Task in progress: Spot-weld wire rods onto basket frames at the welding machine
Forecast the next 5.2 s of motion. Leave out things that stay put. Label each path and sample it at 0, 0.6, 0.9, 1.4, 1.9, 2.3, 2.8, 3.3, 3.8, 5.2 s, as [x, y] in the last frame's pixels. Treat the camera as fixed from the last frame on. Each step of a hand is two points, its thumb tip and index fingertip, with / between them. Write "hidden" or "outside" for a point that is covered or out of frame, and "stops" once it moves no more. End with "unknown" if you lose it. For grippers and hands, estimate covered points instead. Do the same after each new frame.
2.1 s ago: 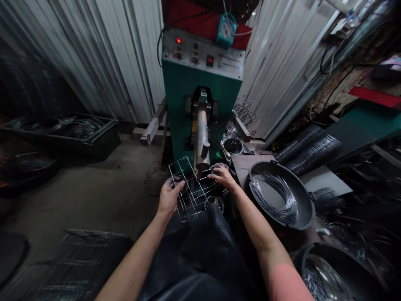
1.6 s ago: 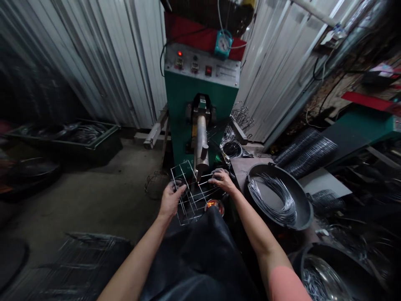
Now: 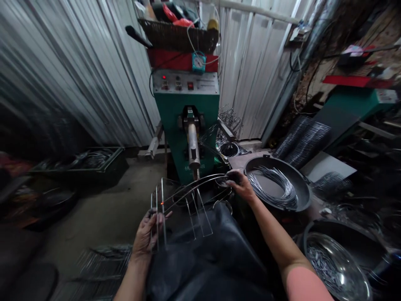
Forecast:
wire basket frame with arched handle: [183, 212] [190, 232] [194, 255] [198, 257] [198, 246] [200, 246] [201, 242] [203, 239] [204, 244] [213, 220]
left hand: [158, 215]/[158, 212] [157, 212]/[150, 193] [179, 182]/[180, 175] [187, 193]/[188, 187] [184, 189]/[190, 185] [182, 188]/[189, 184] [182, 187]/[188, 184] [183, 186]/[188, 184] [186, 184]/[189, 184] [188, 183]/[189, 187]
right hand: [225, 182]/[224, 176] [199, 192]/[200, 192] [203, 174]/[201, 172] [207, 188]/[201, 183] [206, 185]/[200, 182] [205, 184]/[201, 182] [205, 183]/[202, 182] [205, 182]/[203, 182] [206, 180]/[205, 183] [208, 178]/[211, 183]

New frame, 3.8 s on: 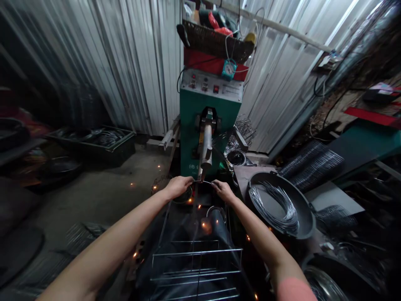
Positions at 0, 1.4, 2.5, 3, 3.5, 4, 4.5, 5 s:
wire basket frame with arched handle: [197, 249] [210, 226] [191, 252] [180, 275] [171, 253] [187, 248] [184, 224] [178, 233]
left hand: [191, 183]/[193, 184] [194, 183]/[193, 186] [191, 186]/[188, 187] [113, 284]/[113, 278] unknown
right hand: [211, 184]/[209, 186] [213, 182]/[216, 188] [209, 185]/[211, 191] [214, 198]/[212, 203] [229, 197]/[222, 198] [299, 254]/[296, 249] unknown

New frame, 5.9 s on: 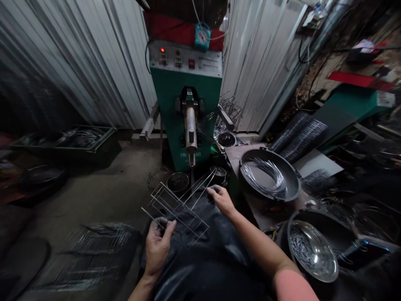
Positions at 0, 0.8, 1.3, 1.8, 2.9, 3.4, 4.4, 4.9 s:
wire basket frame with arched handle: [179, 211] [178, 198] [177, 190] [177, 190] [176, 189] [173, 186] [170, 199] [176, 230]
small bent wire piece: [206, 189] [198, 177] [195, 170] [195, 168] hidden hidden hidden hidden
left hand: [174, 221]/[168, 222] [174, 202]/[168, 204] [173, 193]/[167, 196] [174, 193]/[169, 196] [173, 189]/[167, 192] [170, 186]/[163, 189] [155, 216]/[148, 218] [152, 245]/[149, 251]
right hand: [208, 188]/[209, 195] [199, 174]/[199, 180] [196, 167]/[197, 173] [195, 167]/[196, 172] [199, 166]/[198, 166] [199, 166]/[198, 166] [227, 199]/[225, 200] [214, 258]/[208, 247]

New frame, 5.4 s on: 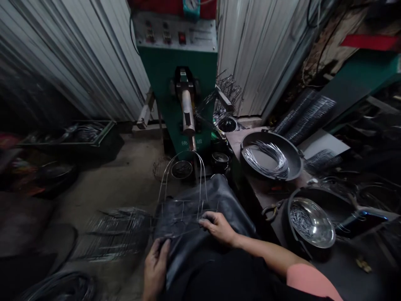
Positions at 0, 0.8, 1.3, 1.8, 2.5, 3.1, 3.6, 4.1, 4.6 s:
wire basket frame with arched handle: [185, 209] [158, 201] [157, 199] [141, 208] [162, 213] [181, 197] [178, 184] [177, 176] [177, 176]
small bent wire piece: hidden hidden hidden hidden [192, 180] [201, 169] [196, 160] [195, 153] hidden
left hand: [169, 239]/[170, 235] [150, 214]/[151, 212] [156, 205]/[156, 206] [138, 218]/[135, 223] [155, 229]/[152, 232] [172, 202]/[169, 209] [171, 187]/[169, 193] [172, 176]/[169, 183] [175, 176]/[172, 182]
right hand: [199, 220]/[202, 228] [293, 204]/[293, 208] unknown

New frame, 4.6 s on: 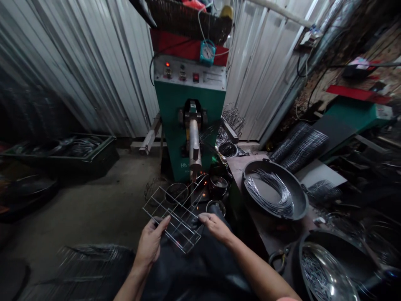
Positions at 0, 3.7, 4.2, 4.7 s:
rectangular wire basket frame: hidden [44, 292] [88, 282] [134, 271]
left hand: [172, 217]/[166, 223] outside/[28, 293] unknown

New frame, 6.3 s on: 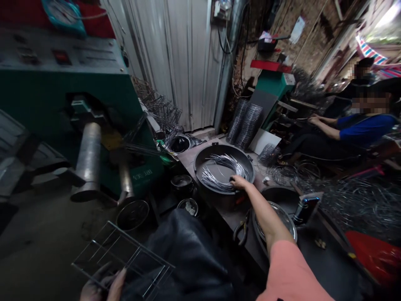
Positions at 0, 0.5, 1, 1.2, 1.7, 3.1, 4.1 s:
rectangular wire basket frame: hidden hidden [118, 275] [112, 283] [74, 253] [105, 230] [103, 233]
curved wire rod: [233, 176] [242, 157] [246, 151] [181, 186] [142, 203] [138, 202] [134, 202]
right hand: [231, 183]/[229, 181] [238, 157]/[236, 156] [245, 152]/[241, 150] [190, 176]/[188, 176] [158, 195]/[158, 194] [147, 190]/[148, 191] [147, 190]/[148, 191]

